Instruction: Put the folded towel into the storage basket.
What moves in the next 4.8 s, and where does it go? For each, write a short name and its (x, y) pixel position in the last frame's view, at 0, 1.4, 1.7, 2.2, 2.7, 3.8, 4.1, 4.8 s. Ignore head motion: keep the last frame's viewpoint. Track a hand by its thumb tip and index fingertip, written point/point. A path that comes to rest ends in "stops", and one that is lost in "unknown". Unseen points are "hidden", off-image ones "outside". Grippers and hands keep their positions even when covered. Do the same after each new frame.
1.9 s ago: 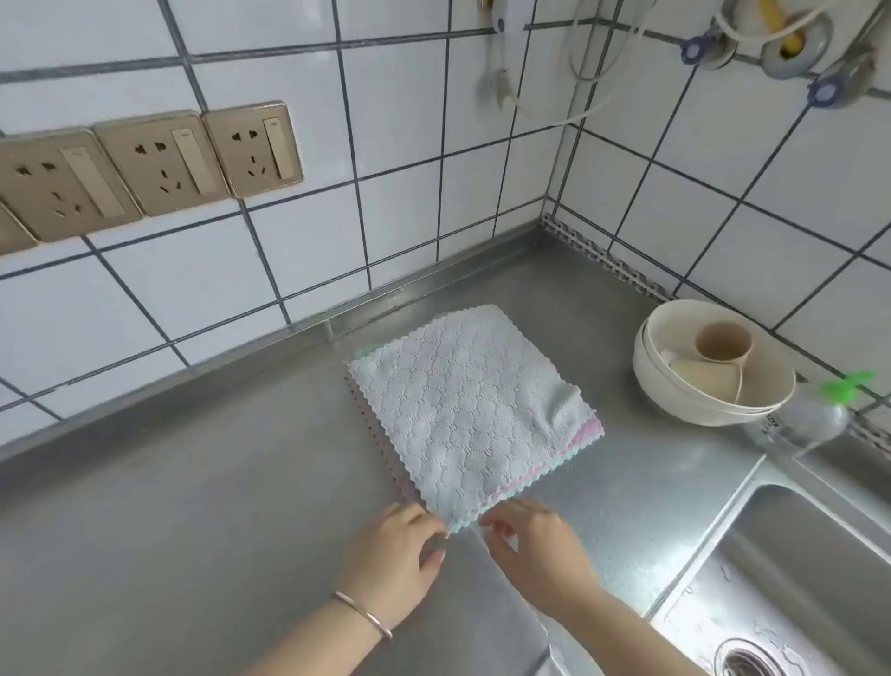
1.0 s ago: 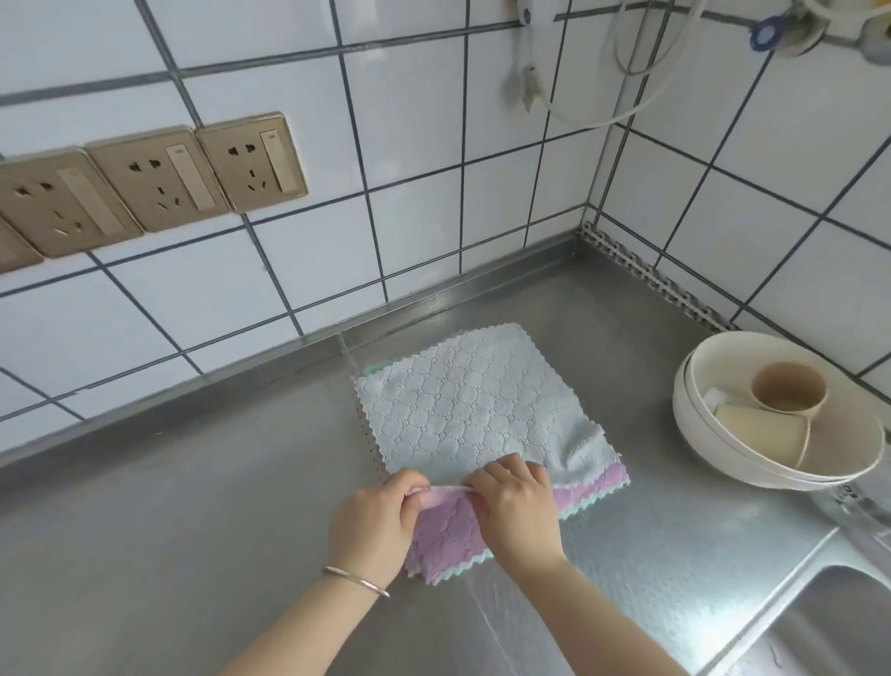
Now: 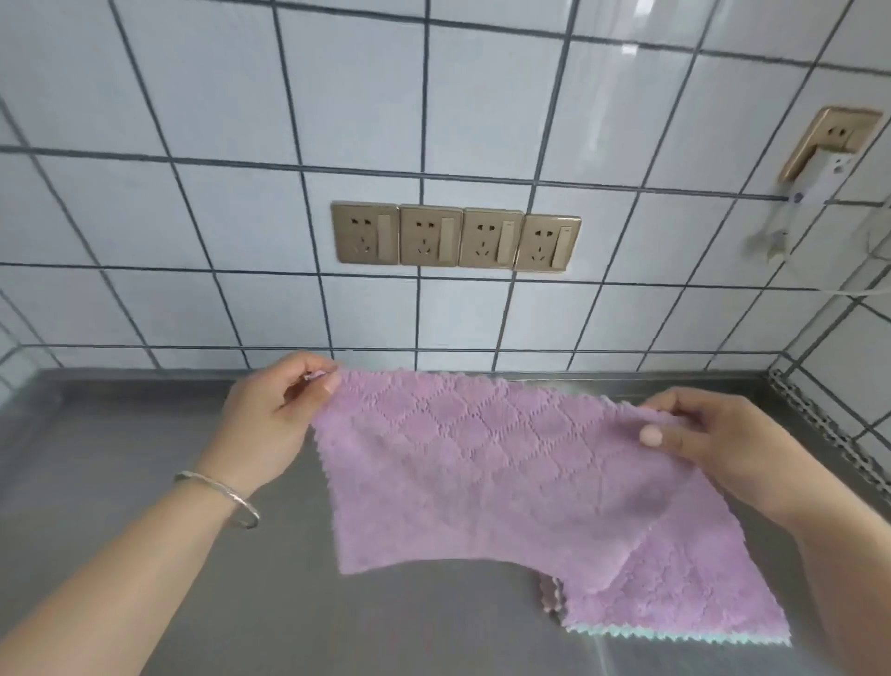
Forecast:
grey and pink towel: (494, 474) (262, 574) (273, 579) (273, 579) (286, 576) (266, 578) (264, 581) (239, 656)
left hand: (346, 374)/(340, 382) outside (87, 610)/(104, 610) (176, 500)/(182, 508) (191, 493)/(194, 498) outside outside/(150, 675) (112, 655)/outside
right hand: (626, 432)/(639, 433) outside (394, 652)/(361, 654) (398, 506)/(387, 517) (399, 501)/(400, 514) outside/(348, 649) outside/(344, 668) (361, 661)/(362, 670)

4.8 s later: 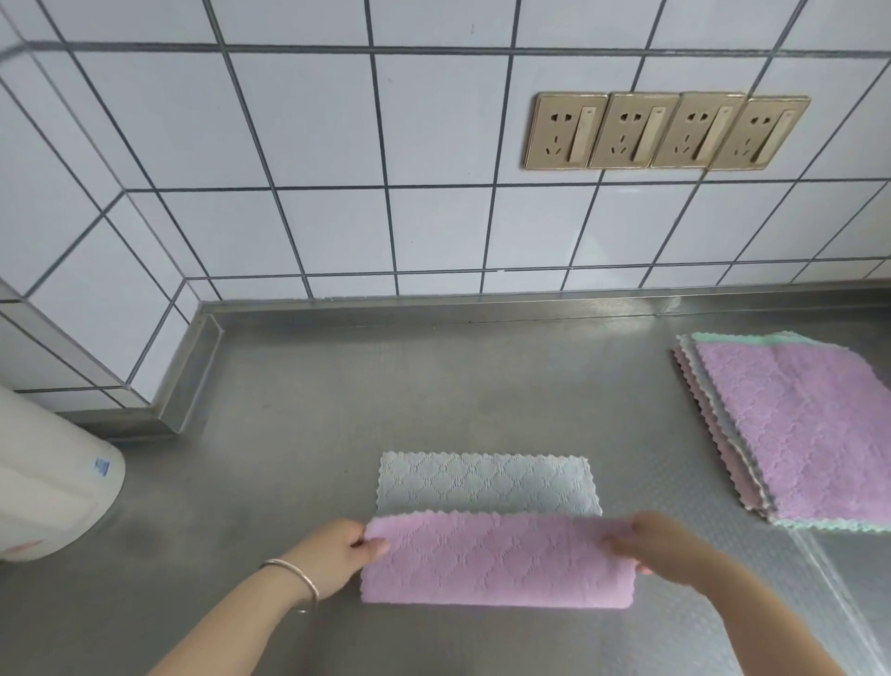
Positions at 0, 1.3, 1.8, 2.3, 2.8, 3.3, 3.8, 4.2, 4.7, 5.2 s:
grey and pink towel: (494, 544) (489, 509) (489, 511) (492, 505) (499, 504) (449, 503) (436, 503) stops
left hand: (388, 540)/(362, 557) (383, 471)/(377, 472) (403, 534)/(399, 508) (479, 542)/(473, 505) (504, 549)/(501, 505) (516, 462)/(518, 490) (398, 468)/(395, 488) (376, 486)/(376, 499) (393, 491)/(387, 471) (423, 524)/(410, 484)
right hand: (606, 548)/(611, 556) (600, 491)/(627, 480) (602, 534)/(622, 507) (597, 545)/(616, 524) (597, 538)/(604, 540) (514, 516)/(513, 497) (483, 561)/(472, 475) (478, 554)/(468, 477) (452, 556)/(458, 491) (444, 530)/(464, 487)

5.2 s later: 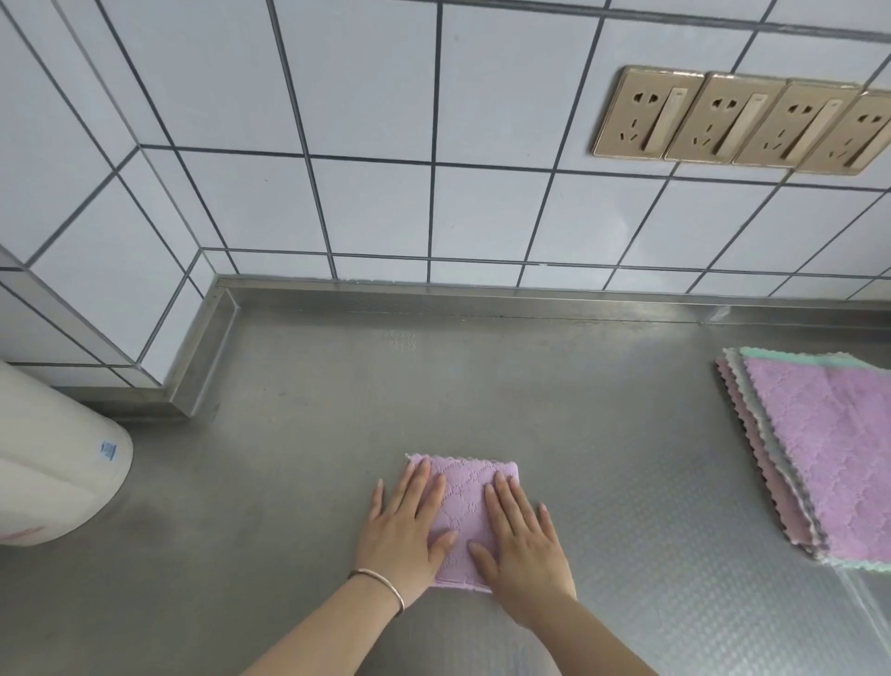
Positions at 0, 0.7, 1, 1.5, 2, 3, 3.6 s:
grey and pink towel: (462, 518) (475, 541) (524, 560) (604, 661) outside hidden hidden
left hand: (449, 536)/(434, 490) (436, 541)/(421, 542) (481, 545)/(481, 555) (556, 590)/(560, 614) outside unknown
right hand: (472, 545)/(492, 497) (508, 552)/(508, 549) (549, 584)/(553, 571) outside outside unknown

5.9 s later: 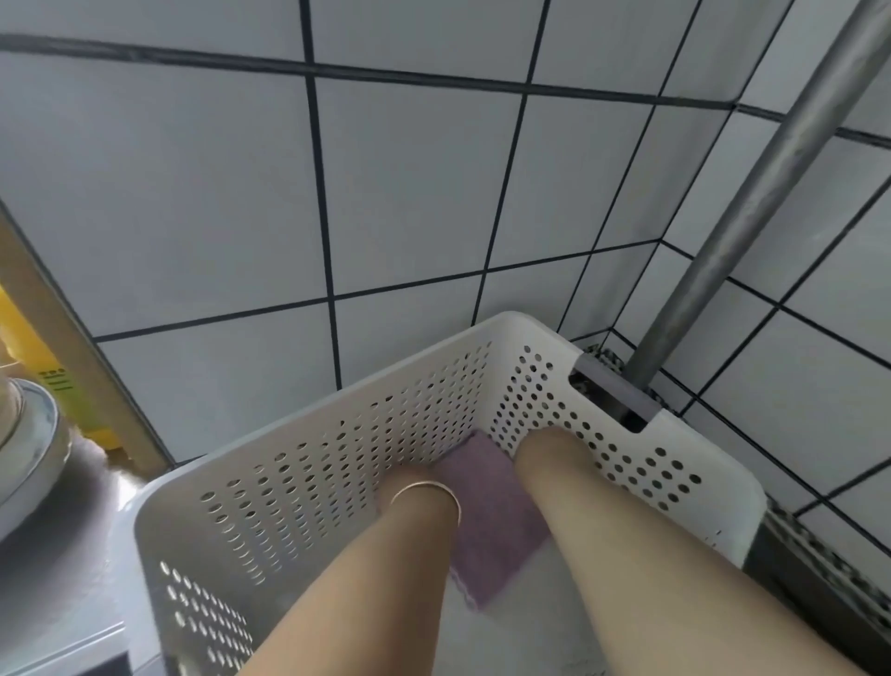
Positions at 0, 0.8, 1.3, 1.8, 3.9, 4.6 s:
grey and pink towel: hidden (483, 506) (492, 525) (492, 525) hidden hidden

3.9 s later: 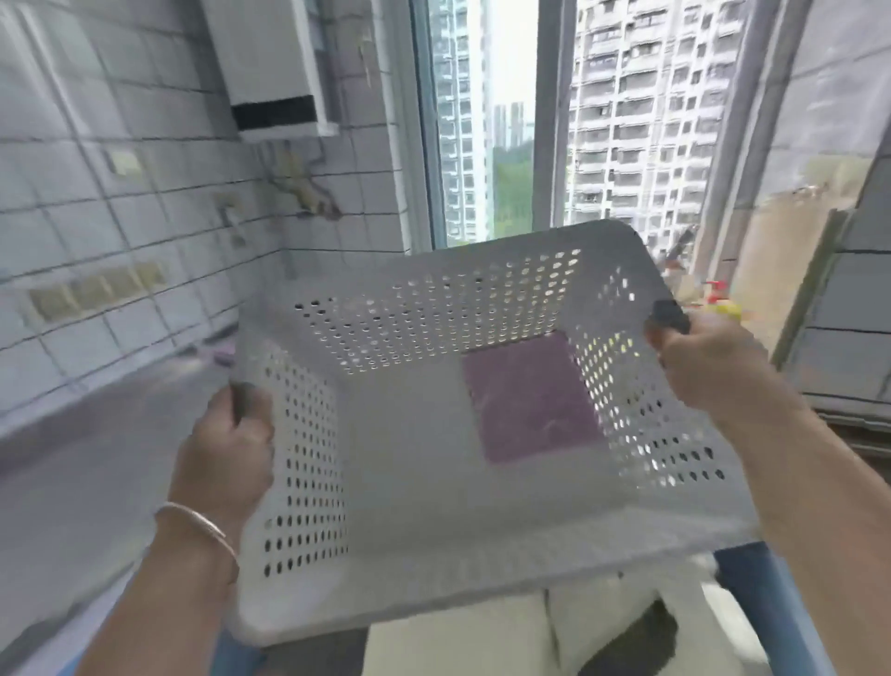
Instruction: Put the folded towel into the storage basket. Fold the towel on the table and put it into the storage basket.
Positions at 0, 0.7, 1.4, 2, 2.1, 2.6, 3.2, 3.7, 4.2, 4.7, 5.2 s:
grey and pink towel: (530, 397) (126, 489) (54, 425) outside outside outside outside stops
grey and pink towel: hidden (265, 354) (265, 354) (265, 354) (265, 354) (265, 354) (265, 354) (265, 354) (273, 353) (272, 336) (235, 339)
white perforated storage basket: (473, 439) (142, 535) (44, 490) outside outside outside outside stops
left hand: (263, 391)/(274, 414) outside outside outside outside outside outside (177, 344)/(182, 337) (201, 344)/(207, 344) (214, 345)/(216, 345) (199, 318)/(203, 324)
right hand: (640, 313)/(655, 351) (210, 407)/(211, 427) (102, 360)/(107, 373) (31, 381)/(31, 386) (22, 388)/(19, 390) (17, 389)/(17, 393) (97, 363)/(100, 366) (238, 355)/(240, 358) (249, 364)/(251, 364) (255, 329)/(252, 330) (193, 303)/(196, 303)

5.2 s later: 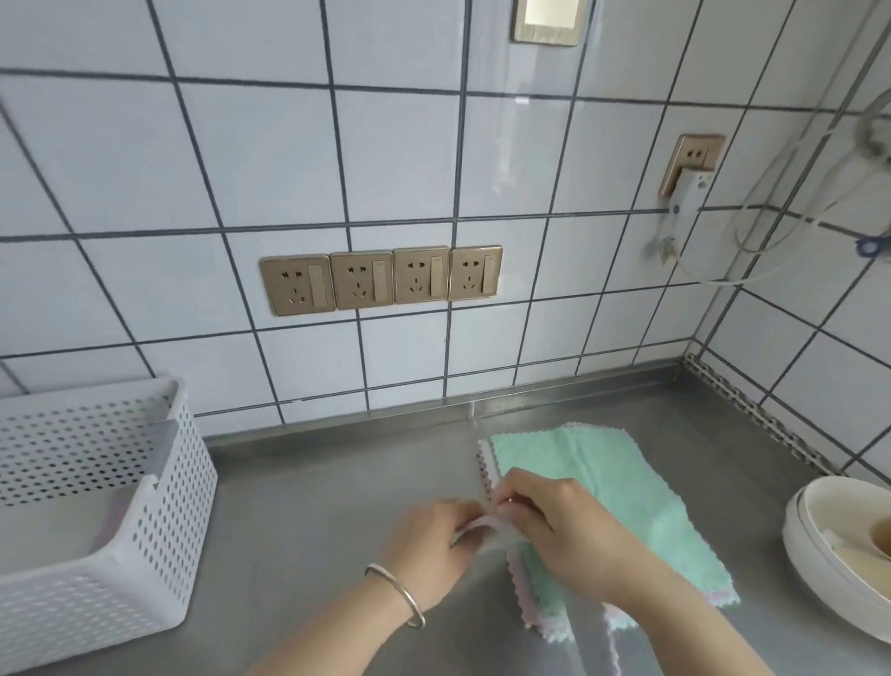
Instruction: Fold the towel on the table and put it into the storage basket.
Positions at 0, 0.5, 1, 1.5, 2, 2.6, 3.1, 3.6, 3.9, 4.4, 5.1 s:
grey and pink towel: (543, 578) (381, 537) (336, 540) (362, 606) (366, 617) (354, 589) (356, 600) (350, 631) outside (358, 662) (359, 655)
left hand: (492, 521)/(493, 526) (227, 470)/(229, 469) (210, 618)/(231, 611) (263, 628)/(255, 656) (271, 521)/(270, 557) (319, 665)/(326, 634) outside outside outside (242, 644)/(246, 647) (248, 626)/(246, 636)
right hand: (499, 497)/(500, 524) (413, 442)/(429, 455) (447, 573)/(434, 581) (431, 599)/(448, 613) (445, 514)/(445, 527) (405, 616)/(404, 585) outside/(433, 675) (470, 668)/outside outside (438, 586)/(444, 604) (429, 569)/(444, 568)

